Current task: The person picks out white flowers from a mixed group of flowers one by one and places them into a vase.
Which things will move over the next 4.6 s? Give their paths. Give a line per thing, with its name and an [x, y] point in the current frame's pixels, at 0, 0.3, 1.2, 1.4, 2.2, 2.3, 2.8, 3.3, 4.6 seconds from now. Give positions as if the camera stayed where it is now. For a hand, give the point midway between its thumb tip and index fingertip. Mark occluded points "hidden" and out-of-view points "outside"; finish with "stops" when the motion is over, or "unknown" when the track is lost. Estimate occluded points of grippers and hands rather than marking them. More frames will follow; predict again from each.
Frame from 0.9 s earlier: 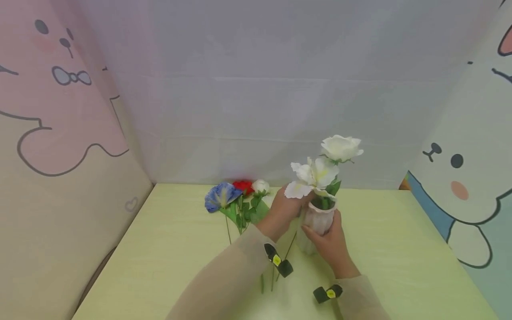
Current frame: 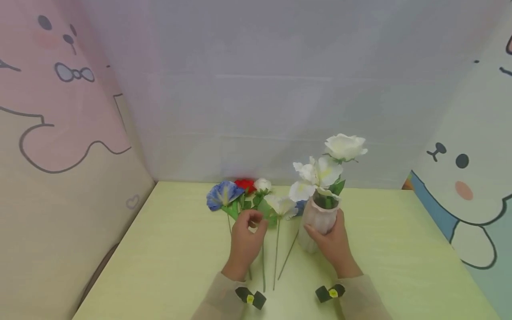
white rose with leafy stem: [262, 204] [262, 204] [262, 213] [262, 213] [265, 214] [265, 214] [265, 214] [269, 209] [254, 189]
left hand: [263, 219] [262, 223] [262, 234] [261, 234] [268, 234] [268, 234] [269, 234] [271, 233] [264, 219]

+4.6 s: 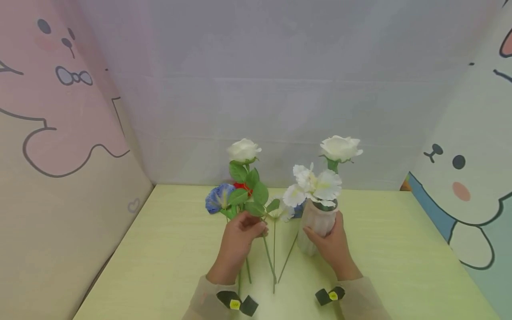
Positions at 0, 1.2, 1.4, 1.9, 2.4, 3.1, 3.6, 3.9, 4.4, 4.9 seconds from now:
white rose with leafy stem: [253, 191] [216, 222] [210, 215] [204, 194] [202, 196] [218, 193] [233, 194] [240, 190] [247, 182] [262, 171]
left hand: [263, 222] [269, 220] [266, 212] [257, 195] [258, 194] [272, 194] [284, 195] [289, 193] [293, 191] [301, 186]

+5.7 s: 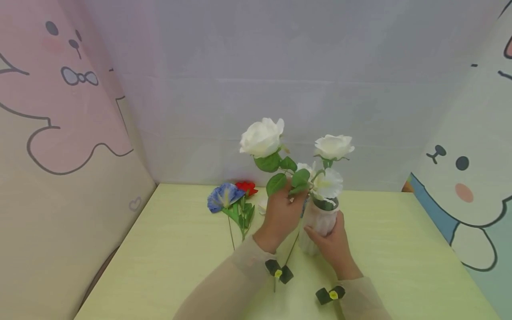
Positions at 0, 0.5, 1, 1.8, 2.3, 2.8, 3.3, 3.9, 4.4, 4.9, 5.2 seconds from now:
white rose with leafy stem: [281, 167] [294, 163] [302, 159] [293, 164] [291, 157] [290, 160] [298, 164] [289, 164] [276, 152] [283, 153] [291, 168]

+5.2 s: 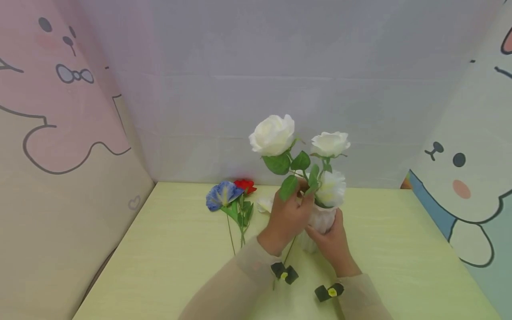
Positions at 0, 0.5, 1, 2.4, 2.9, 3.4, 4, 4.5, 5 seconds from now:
white rose with leafy stem: [290, 165] [296, 169] [303, 175] [307, 181] stops
left hand: [312, 189] [313, 194] [313, 202] [311, 190] [308, 195] [309, 192] [295, 195] [268, 205] [270, 217]

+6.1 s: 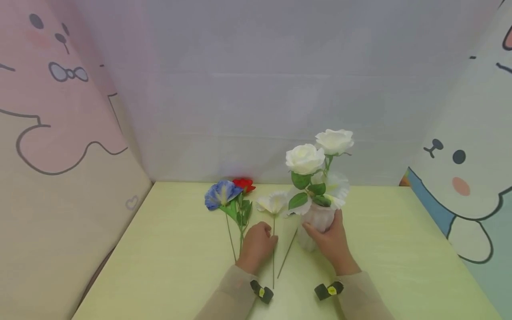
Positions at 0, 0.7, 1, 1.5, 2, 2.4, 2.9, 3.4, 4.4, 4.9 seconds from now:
white iris flower with bare stem: [274, 218] [272, 219] [269, 217] [268, 213] [263, 203] [262, 198] [260, 196] [264, 194] [308, 211] [346, 206]
left hand: [272, 234] [267, 234] [268, 234] [267, 230] [266, 220] [266, 216] [265, 213] [266, 213] [299, 224] [321, 219]

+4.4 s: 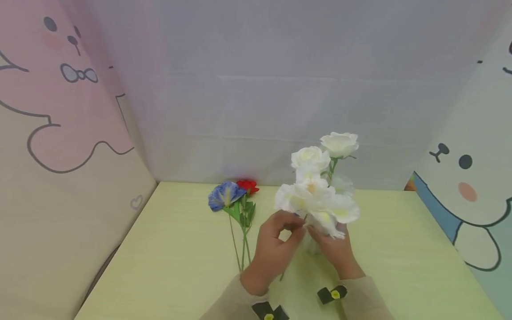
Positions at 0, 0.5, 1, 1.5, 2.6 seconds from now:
white iris flower with bare stem: [313, 212] [350, 208] [357, 175] [361, 154] [358, 143]
left hand: [303, 226] [325, 221] [346, 202] [355, 180] [352, 172]

